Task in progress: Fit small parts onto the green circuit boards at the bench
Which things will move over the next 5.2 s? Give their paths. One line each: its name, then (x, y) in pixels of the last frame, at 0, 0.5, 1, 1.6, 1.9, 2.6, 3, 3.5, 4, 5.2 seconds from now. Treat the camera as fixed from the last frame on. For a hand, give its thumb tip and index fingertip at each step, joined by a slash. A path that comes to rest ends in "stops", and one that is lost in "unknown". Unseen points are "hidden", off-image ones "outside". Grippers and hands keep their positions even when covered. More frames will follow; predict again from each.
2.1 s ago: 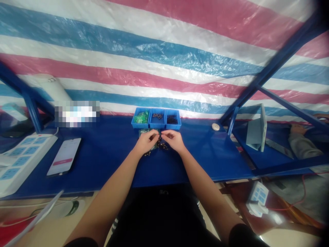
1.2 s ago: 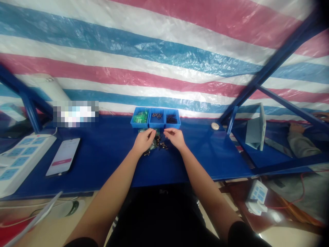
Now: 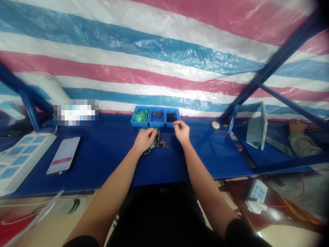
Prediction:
small black component: hidden hidden (162, 138) (162, 133) (170, 124) hidden hidden hidden hidden hidden
right hand: (175, 125)/(173, 124) (171, 139)/(170, 140) (163, 138)/(166, 137) (163, 134)/(163, 135) (171, 125)/(169, 124) (160, 141)/(159, 137) (162, 138)/(161, 139) (163, 139)/(163, 138) (162, 135)/(161, 133) (162, 134)/(161, 132)

